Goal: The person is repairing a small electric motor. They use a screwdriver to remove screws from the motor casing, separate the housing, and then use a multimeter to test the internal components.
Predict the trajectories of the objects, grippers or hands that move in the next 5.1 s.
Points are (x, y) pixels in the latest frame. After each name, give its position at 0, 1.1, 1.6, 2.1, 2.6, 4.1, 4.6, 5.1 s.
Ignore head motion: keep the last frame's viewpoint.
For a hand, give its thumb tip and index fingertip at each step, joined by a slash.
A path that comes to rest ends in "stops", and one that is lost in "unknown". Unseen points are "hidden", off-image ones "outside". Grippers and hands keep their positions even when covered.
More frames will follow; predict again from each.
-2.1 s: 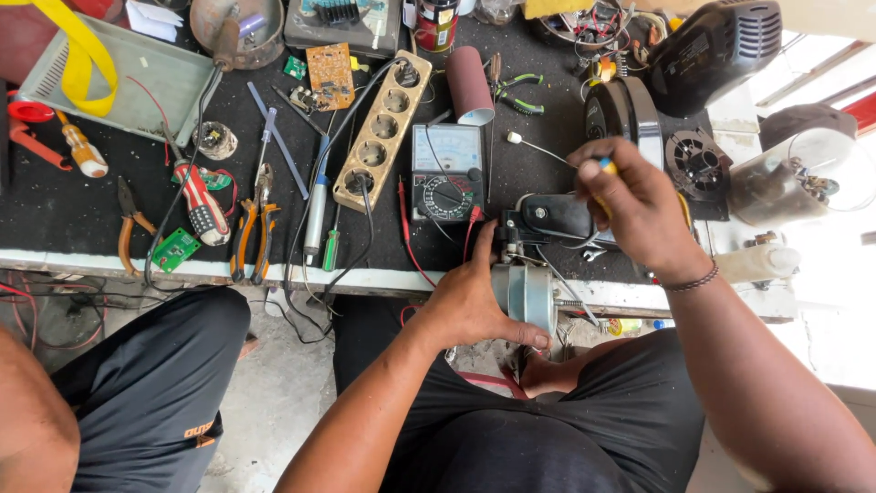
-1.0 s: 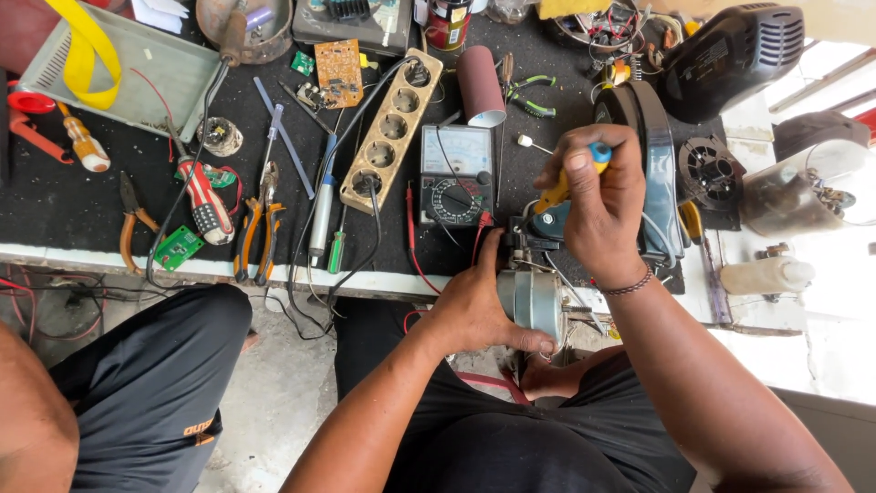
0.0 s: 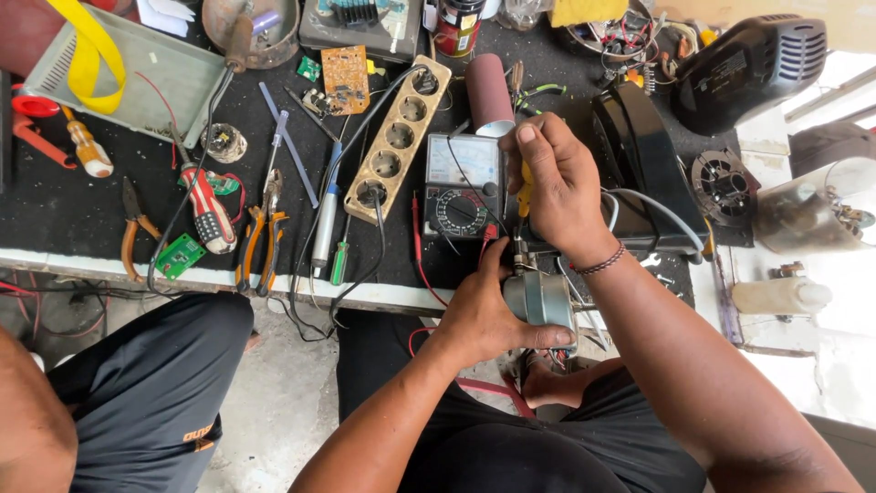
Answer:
yellow screwdriver with blue cap: (526, 196) (487, 184) (478, 185) (469, 187) (461, 188) (469, 198) (483, 191) (485, 196)
right hand: (530, 127)/(505, 148) (464, 152)/(460, 162) (449, 134)/(445, 162) (409, 165)/(403, 179) (429, 156)/(421, 177) (435, 179)/(440, 203) (447, 153)/(429, 156) (449, 155)/(432, 160)

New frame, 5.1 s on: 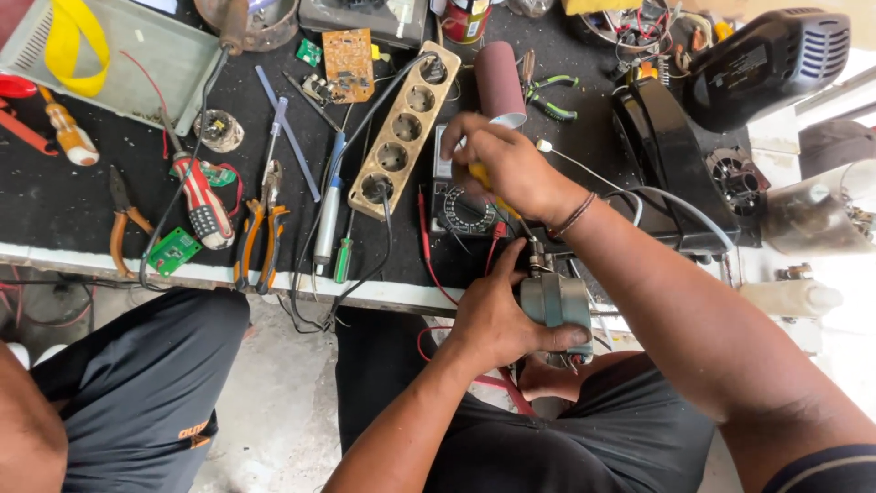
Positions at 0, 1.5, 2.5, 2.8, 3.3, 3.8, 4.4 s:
yellow screwdriver with blue cap: (497, 194) (502, 201) (734, 235) (757, 229) (749, 225) (753, 226) (770, 216)
silver electric motor: (556, 305) (558, 308) (579, 336) (600, 358) (599, 372) (609, 388) (598, 393)
dark fan base with neck and grey cord: (661, 181) (661, 181) (682, 184) (697, 177) (678, 177) (672, 177) (689, 169)
left hand: (579, 338)/(516, 241) (587, 338)/(521, 240) (608, 380)/(547, 242) (632, 407)/(564, 253) (632, 427)/(556, 267) (629, 434)/(552, 282) (627, 431)/(528, 323)
right hand: (460, 151)/(442, 156) (465, 174)/(442, 199) (599, 276)/(568, 218) (614, 271)/(586, 205) (604, 273)/(577, 208) (606, 277)/(577, 209) (610, 258)/(594, 184)

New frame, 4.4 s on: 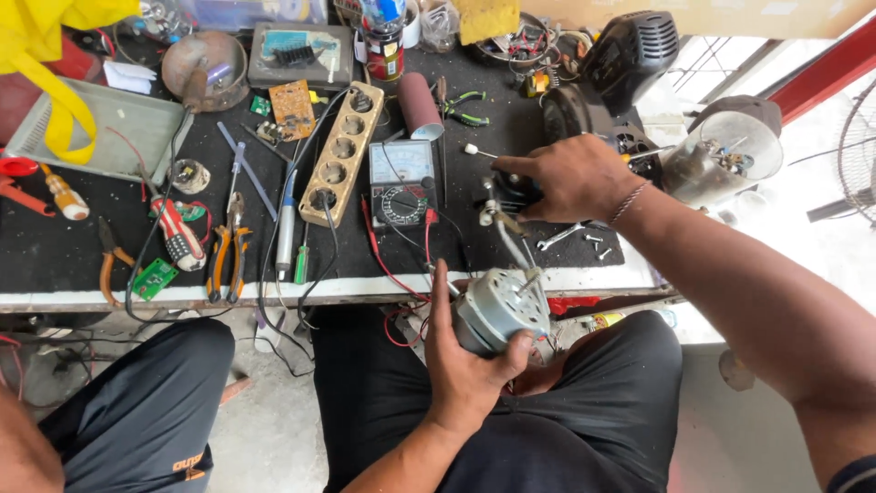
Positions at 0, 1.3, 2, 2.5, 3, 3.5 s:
yellow screwdriver with blue cap: (628, 157) (566, 346) (552, 334) (539, 349) (571, 256) (597, 182)
silver electric motor: (501, 311) (495, 273) (510, 279) (488, 305) stops
dark fan base with neck and grey cord: (568, 137) (571, 174) (571, 174) (571, 174) (571, 174) (568, 148)
left hand: (527, 337)/(438, 266) (529, 310)/(473, 254) (525, 369)/(449, 260) (515, 347)/(457, 260) stops
right hand: (519, 219)/(494, 161) (532, 290)/(517, 260) (518, 312)/(507, 245) (501, 344)/(493, 265) (557, 225)/(565, 191) (499, 207)/(513, 185)

